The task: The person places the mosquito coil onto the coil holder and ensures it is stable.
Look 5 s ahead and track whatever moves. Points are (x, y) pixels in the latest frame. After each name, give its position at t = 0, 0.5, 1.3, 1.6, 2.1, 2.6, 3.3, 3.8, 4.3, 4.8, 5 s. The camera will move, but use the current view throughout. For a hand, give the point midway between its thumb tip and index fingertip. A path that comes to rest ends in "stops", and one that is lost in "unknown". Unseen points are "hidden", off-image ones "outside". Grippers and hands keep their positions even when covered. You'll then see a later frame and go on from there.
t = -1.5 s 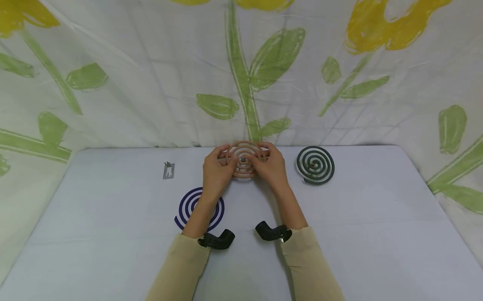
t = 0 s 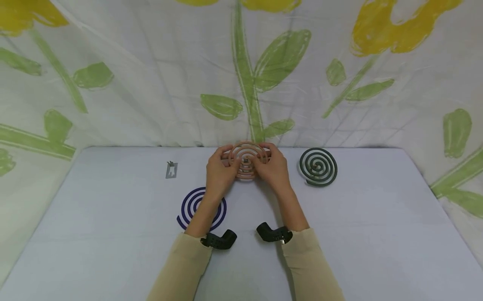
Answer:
left hand: (233, 153) (233, 153) (232, 152) (232, 152) (231, 151) (222, 152) (194, 191) (186, 209) (184, 216) stops
right hand: (252, 151) (252, 152) (252, 152) (252, 152) (255, 151) (251, 147) (218, 188) (207, 205) (205, 210) (211, 207) (210, 210)

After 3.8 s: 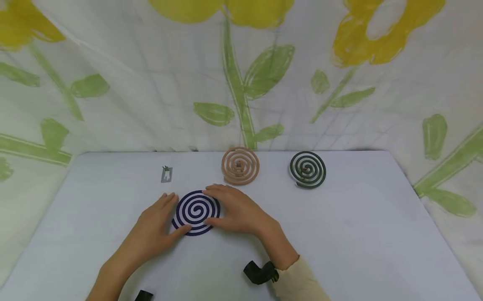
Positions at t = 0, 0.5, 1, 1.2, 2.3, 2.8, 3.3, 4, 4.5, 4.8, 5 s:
left hand: (181, 211) (179, 219) (182, 220) (182, 220) (185, 220) (185, 220) (185, 219) (183, 220) (182, 217) (180, 215) (179, 213)

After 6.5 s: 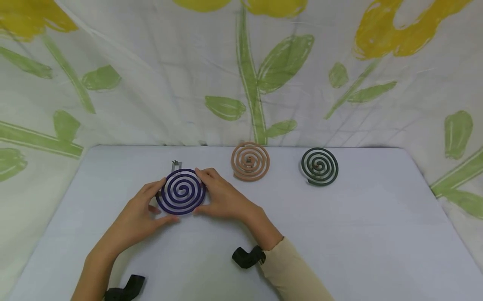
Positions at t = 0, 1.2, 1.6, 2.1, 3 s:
purple mosquito coil: (181, 191) (174, 166) (175, 160) (173, 161) hidden
left hand: (170, 198) (158, 159) (158, 154) (157, 155) unknown
right hand: (191, 189) (184, 165) (181, 157) (182, 154) unknown

